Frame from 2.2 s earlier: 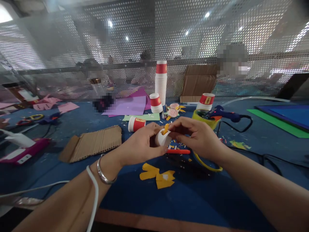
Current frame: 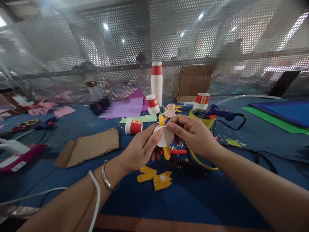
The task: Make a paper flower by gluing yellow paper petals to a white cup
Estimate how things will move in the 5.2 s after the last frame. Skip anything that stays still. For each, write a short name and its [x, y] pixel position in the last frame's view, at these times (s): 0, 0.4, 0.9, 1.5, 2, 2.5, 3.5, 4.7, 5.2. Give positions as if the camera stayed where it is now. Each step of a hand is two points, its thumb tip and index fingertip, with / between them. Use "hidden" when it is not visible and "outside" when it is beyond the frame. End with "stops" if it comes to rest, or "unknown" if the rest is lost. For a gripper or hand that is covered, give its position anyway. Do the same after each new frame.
white cup base with yellow petals: [164, 135] [153, 121] [153, 122] [146, 119] [144, 122] [148, 127] [150, 124] stops
blue hot glue gun: [217, 113] [217, 113] [217, 113] [217, 113] [217, 113] [217, 113] [221, 94] [190, 106] [187, 109]
left hand: [164, 130]/[163, 143] [152, 118]/[157, 117] [157, 123]/[158, 122] [151, 122]/[147, 117] [147, 120]/[147, 120] [153, 127]/[151, 123] [149, 118]/[150, 123] [150, 120]/[153, 121] [151, 120]/[153, 123]
right hand: [164, 126]/[170, 132] [161, 130]/[166, 136] [162, 131]/[169, 137] [167, 132]/[169, 134] [165, 157]/[163, 160] [174, 137]/[173, 140] [220, 99]/[225, 101] [185, 123]/[196, 129] [186, 126]/[194, 129]

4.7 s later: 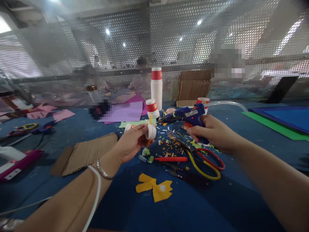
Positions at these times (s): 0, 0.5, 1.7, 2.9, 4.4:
white cup base with yellow petals: [151, 131] [151, 132] [148, 128] [149, 127] [146, 125]
blue hot glue gun: [191, 115] [188, 117] [189, 117] [187, 120] [202, 111]
left hand: [150, 126]/[153, 128] [151, 127]/[153, 130] [149, 125]/[151, 124] [148, 128]/[149, 128] [144, 125]/[148, 125]
right hand: [186, 130]/[197, 137] [187, 133]/[195, 137] [188, 131]/[194, 135] [183, 133]/[194, 139] [198, 117]/[205, 124]

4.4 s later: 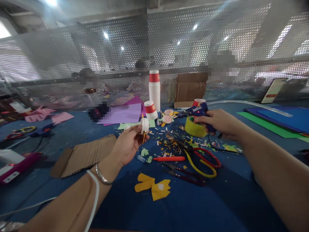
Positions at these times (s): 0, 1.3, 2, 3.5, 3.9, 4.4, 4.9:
white cup base with yellow petals: [145, 126] [145, 125] [141, 122] [154, 140] [154, 141] [151, 135] [144, 126]
blue hot glue gun: [198, 112] [212, 119] stops
small light green paper piece: [144, 153] [144, 153] hidden [161, 141] [161, 140] [161, 133] [147, 152]
left hand: [142, 127]/[146, 126] [141, 125]/[144, 125] [138, 123]/[139, 124] [157, 134]/[160, 137] [157, 135]/[161, 137] [153, 131]/[155, 132] [143, 127]/[143, 126]
right hand: [195, 117]/[201, 124] [178, 124]/[177, 126] [144, 150]/[145, 153] [158, 146]/[167, 149] [158, 147]/[167, 150] [161, 138]/[165, 144] [154, 151]/[151, 153]

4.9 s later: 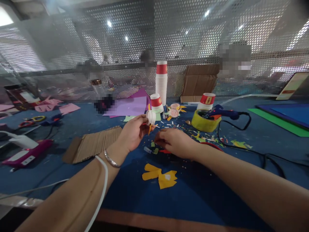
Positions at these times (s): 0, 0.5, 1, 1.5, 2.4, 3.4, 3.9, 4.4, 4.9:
white cup base with yellow petals: [151, 117] [150, 118] [152, 118] [152, 119] [152, 119] [152, 124] [153, 125] stops
small light green paper piece: [153, 144] [153, 144] [153, 144] [160, 144] hidden [163, 143] stops
small light green paper piece: [155, 151] [155, 151] [155, 151] [155, 151] [155, 154] [160, 128] [160, 127] [160, 128] hidden
left hand: [149, 119]/[149, 118] [149, 119]/[149, 118] [150, 120]/[152, 119] [151, 120]/[152, 119] [151, 120]/[152, 119] [153, 125]/[155, 122] [155, 125]/[158, 122] stops
right hand: [159, 143]/[156, 144] [155, 144]/[153, 145] [159, 139]/[161, 144] [164, 143]/[166, 146] [157, 152]/[157, 150] [163, 128]/[164, 125] [164, 127]/[165, 125] [162, 127]/[164, 125] [160, 127]/[163, 124]

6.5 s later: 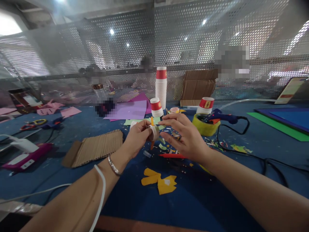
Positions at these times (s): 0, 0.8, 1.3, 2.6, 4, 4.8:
white cup base with yellow petals: [154, 133] [161, 134] [158, 128] [162, 133] [160, 132] [160, 134]
blue hot glue gun: [220, 117] [220, 117] [220, 117] [237, 90] [205, 116] [204, 117]
left hand: [155, 131]/[154, 129] [159, 127]/[154, 115] [159, 130]/[158, 125] [162, 135]/[158, 127] [159, 130]/[157, 124] [159, 131]/[157, 125]
right hand: [163, 132]/[158, 126] [163, 127]/[164, 122] [166, 122]/[167, 121] [245, 100]/[245, 100] [196, 132]/[200, 138] [199, 135]/[213, 148]

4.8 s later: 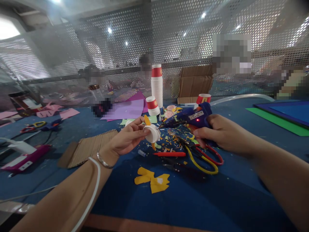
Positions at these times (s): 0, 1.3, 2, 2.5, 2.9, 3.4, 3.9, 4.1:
white cup base with yellow petals: [152, 133] [149, 126] [147, 125] [148, 125] [148, 125] [149, 127] stops
blue hot glue gun: [195, 115] [203, 110] [197, 114] [198, 114] [197, 113] [200, 110] [219, 107] [215, 111]
left hand: [150, 131]/[149, 124] [146, 124]/[145, 117] stops
right hand: [191, 133]/[205, 147] [194, 128]/[205, 134] [193, 131]/[202, 137] [193, 130]/[205, 142] [193, 130]/[205, 141] [193, 126]/[207, 138] [214, 111]/[226, 121] [216, 112]/[220, 116]

